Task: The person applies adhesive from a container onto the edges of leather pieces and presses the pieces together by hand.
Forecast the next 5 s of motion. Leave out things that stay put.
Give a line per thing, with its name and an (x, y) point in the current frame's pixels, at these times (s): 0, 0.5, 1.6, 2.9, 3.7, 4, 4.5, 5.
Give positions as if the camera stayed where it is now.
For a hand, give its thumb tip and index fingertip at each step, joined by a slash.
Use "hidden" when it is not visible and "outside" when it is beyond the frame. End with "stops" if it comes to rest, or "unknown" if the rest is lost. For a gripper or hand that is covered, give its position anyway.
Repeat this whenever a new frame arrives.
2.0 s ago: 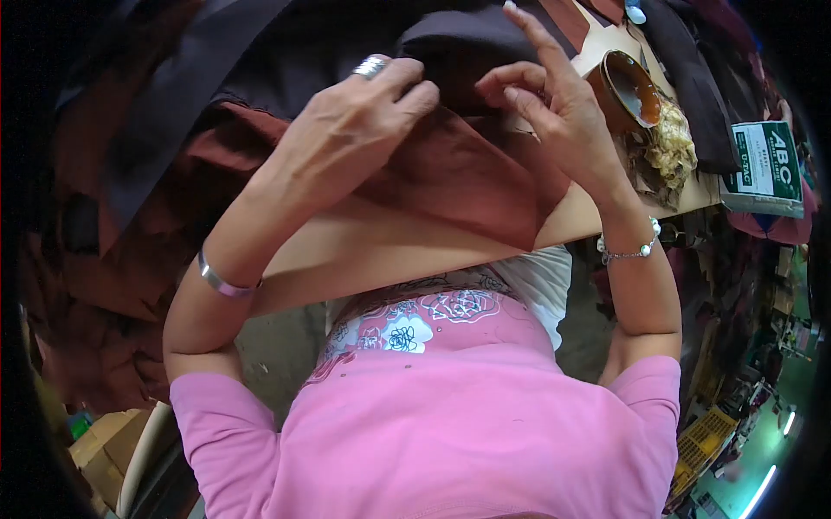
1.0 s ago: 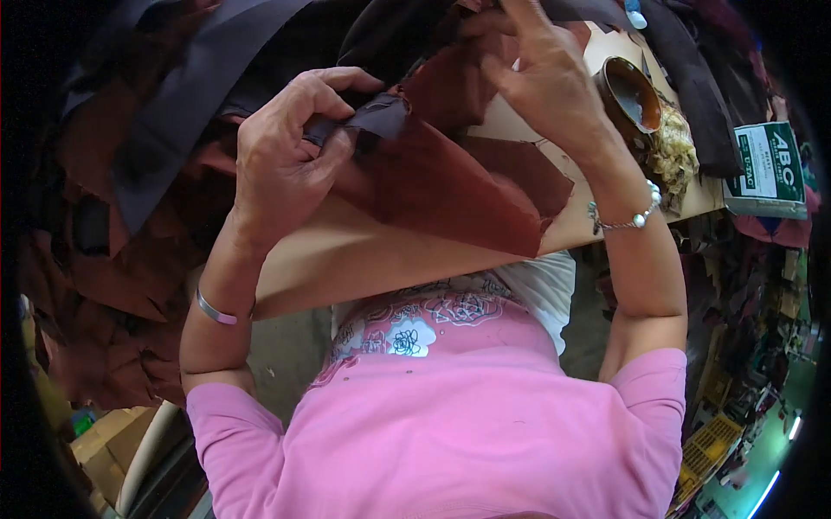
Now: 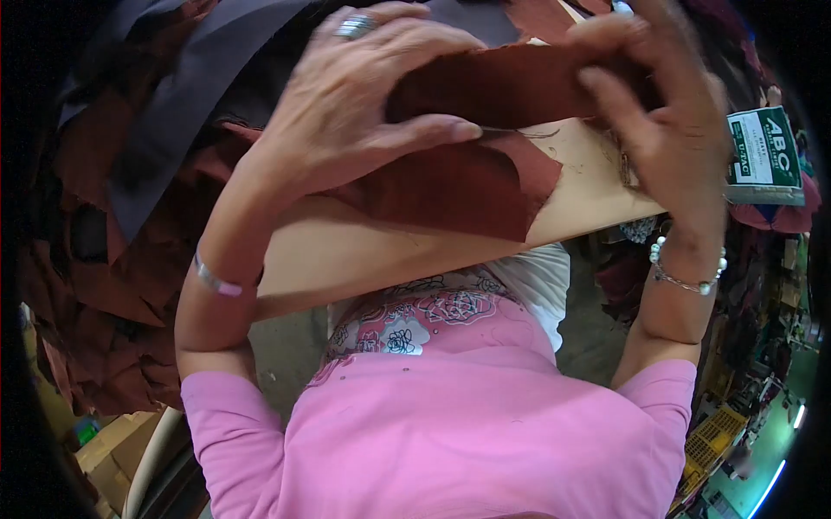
rust-brown and dark gray sewn piece: (390, 110) (275, 71) (301, 83) (365, 120) stops
left hand: (449, 120)/(453, 44) (203, 23)/outside (272, 182)/(275, 162) (359, 204)/(393, 169) (348, 215)/(396, 172) (356, 209)/(393, 174) (351, 213)/(393, 175) (361, 208)/(390, 174)

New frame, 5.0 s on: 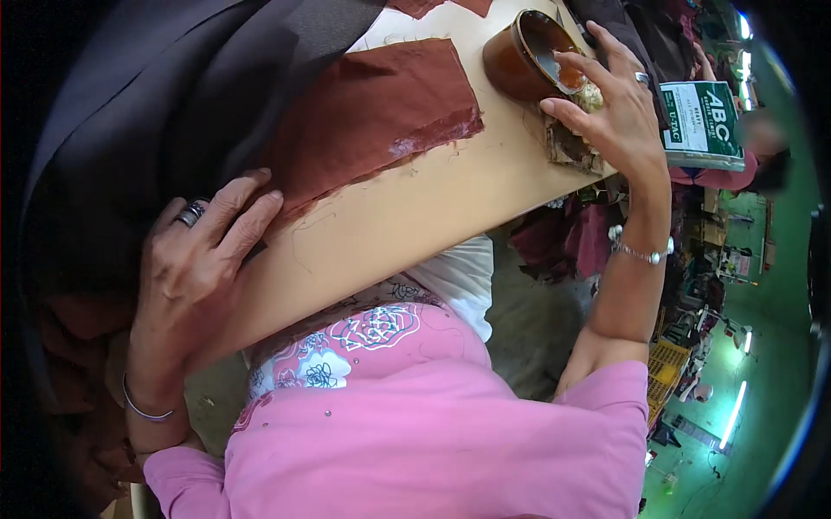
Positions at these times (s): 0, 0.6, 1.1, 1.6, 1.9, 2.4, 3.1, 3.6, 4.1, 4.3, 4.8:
rust-brown and dark gray sewn piece: (240, 117) (240, 117) (240, 117) (240, 117) (240, 117) (240, 117) (240, 117) (240, 117) (129, 169) (51, 221) (104, 65)
left hand: (240, 243)/(267, 195) (233, 250)/(268, 196) (231, 252)/(268, 200) (224, 262)/(253, 210) (214, 262)/(231, 217) (211, 267)/(219, 223) (218, 264)/(208, 256) (213, 260)/(207, 250) (257, 239)/(253, 229) (176, 352)/(194, 266) (227, 240)/(229, 207)
right hand: (552, 114)/(572, 63) (524, 137)/(524, 75) (410, 191)/(406, 145) (422, 182)/(403, 137) (394, 196)/(377, 151) (363, 210)/(330, 163) (327, 234)/(289, 197) (334, 238)/(299, 192) (327, 96)/(210, 60) unknown

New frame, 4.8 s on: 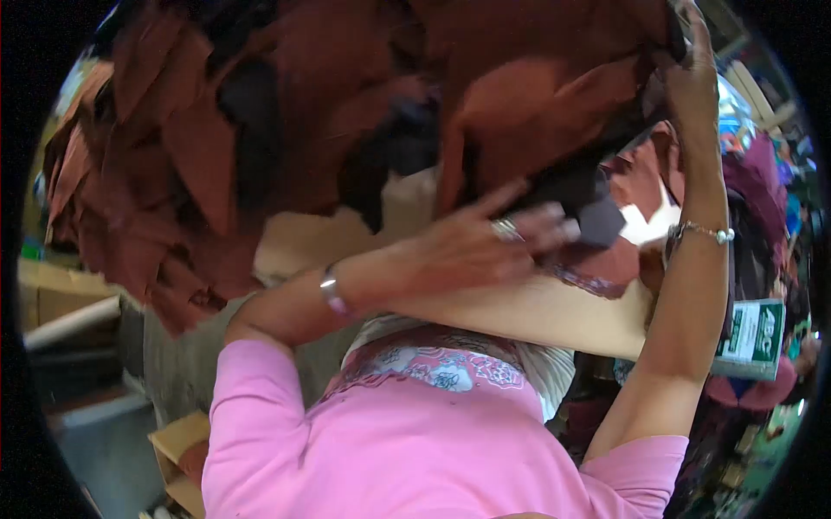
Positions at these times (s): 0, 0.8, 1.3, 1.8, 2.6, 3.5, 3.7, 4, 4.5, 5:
rust-brown and dark gray sewn piece: (532, 117) (491, 115) (482, 139) (481, 141) (518, 154) (527, 163) (526, 148) (485, 154) (521, 196) (521, 196)
left hand: (513, 254)/(528, 242) (319, 47)/(346, 33) (317, 16)/(362, 1) (496, 200)/(519, 182) (500, 204)/(512, 197) (607, 214)/(624, 192) (558, 163)/(588, 155) (509, 204)/(554, 209) (506, 254)/(543, 245) (507, 256)/(543, 251)
right hand: (649, 52)/outside (614, 182)/(642, 130) (587, 203)/(616, 134) (627, 201)/(643, 144) (664, 237)/(681, 181) (715, 237)/(727, 186) (726, 206)/(743, 153) (621, 248)/(622, 208) (671, 284)/(688, 256) (669, 292)/(686, 267)

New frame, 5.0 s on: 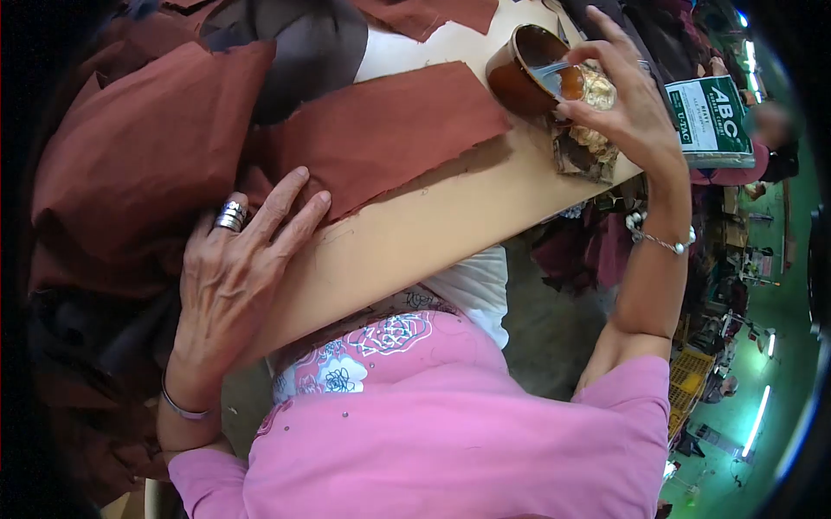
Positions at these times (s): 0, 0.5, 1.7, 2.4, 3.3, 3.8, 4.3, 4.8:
left hand: (269, 241)/(313, 192) (270, 242)/(315, 192) (261, 234)/(312, 190) (264, 238)/(313, 188) (266, 242)/(308, 192) (253, 248)/(294, 198) (248, 264)/(270, 216) (254, 266)/(270, 212)
right hand: (565, 115)/(574, 68) (519, 172)/(489, 128) (497, 170)/(462, 128) (540, 131)/(529, 85) (455, 210)/(412, 170) (442, 184)/(433, 145) (382, 226)/(366, 184) (339, 248)/(321, 207)

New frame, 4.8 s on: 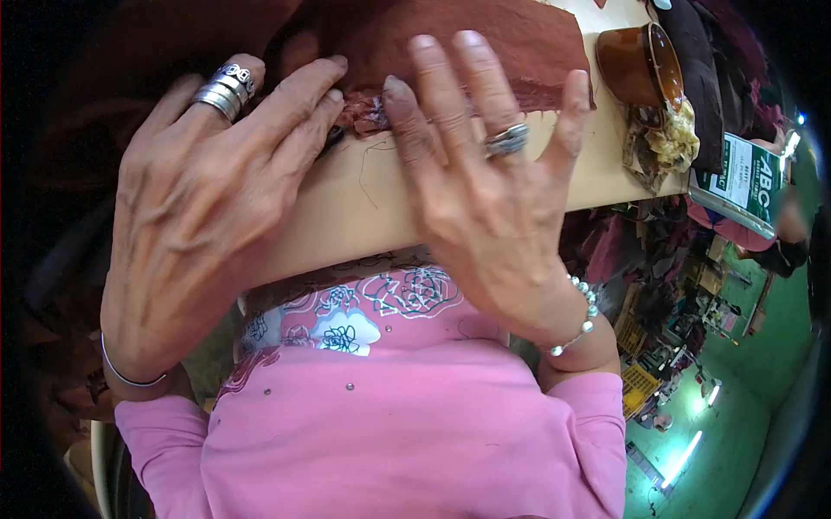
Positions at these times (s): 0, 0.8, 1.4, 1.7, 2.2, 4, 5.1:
left hand: (266, 157)/(317, 83) (259, 158)/(313, 83) (261, 157)/(313, 83) (263, 155)/(319, 84) (272, 151)/(333, 84) unknown
right hand: (389, 162)/(384, 102) (544, 131)/(514, 93) (497, 134)/(481, 92) (404, 153)/(378, 102) (418, 156)/(405, 121) unknown

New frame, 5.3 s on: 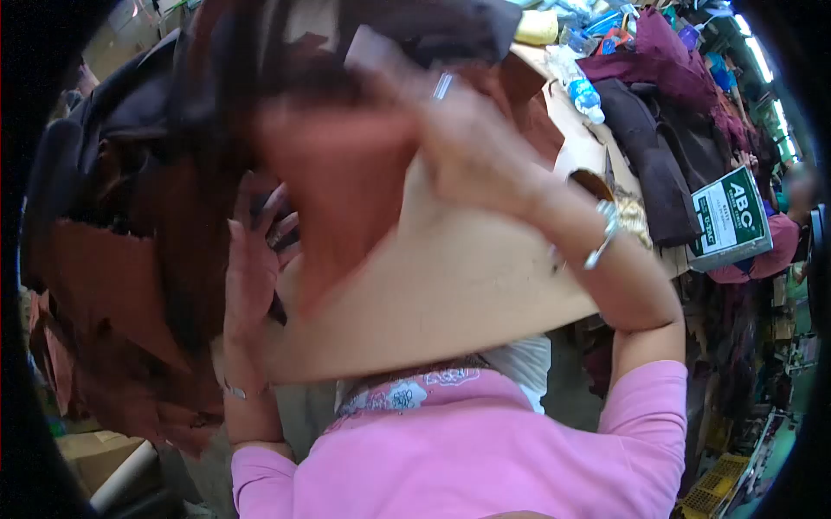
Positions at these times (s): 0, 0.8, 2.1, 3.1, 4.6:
rust-brown and dark gray sewn piece: (357, 117) (377, 241) (333, 235) (390, 257) (390, 257)
left hand: (246, 220)/(278, 190) (266, 303)/(283, 248) (303, 180)/(325, 142) (389, 303)/(415, 285) (391, 316)/(414, 292)
right hand: (413, 137)/(363, 65) (439, 116)/(420, 72) (578, 120)/(579, 73) (591, 233)/(590, 195) (559, 270)/(537, 237)

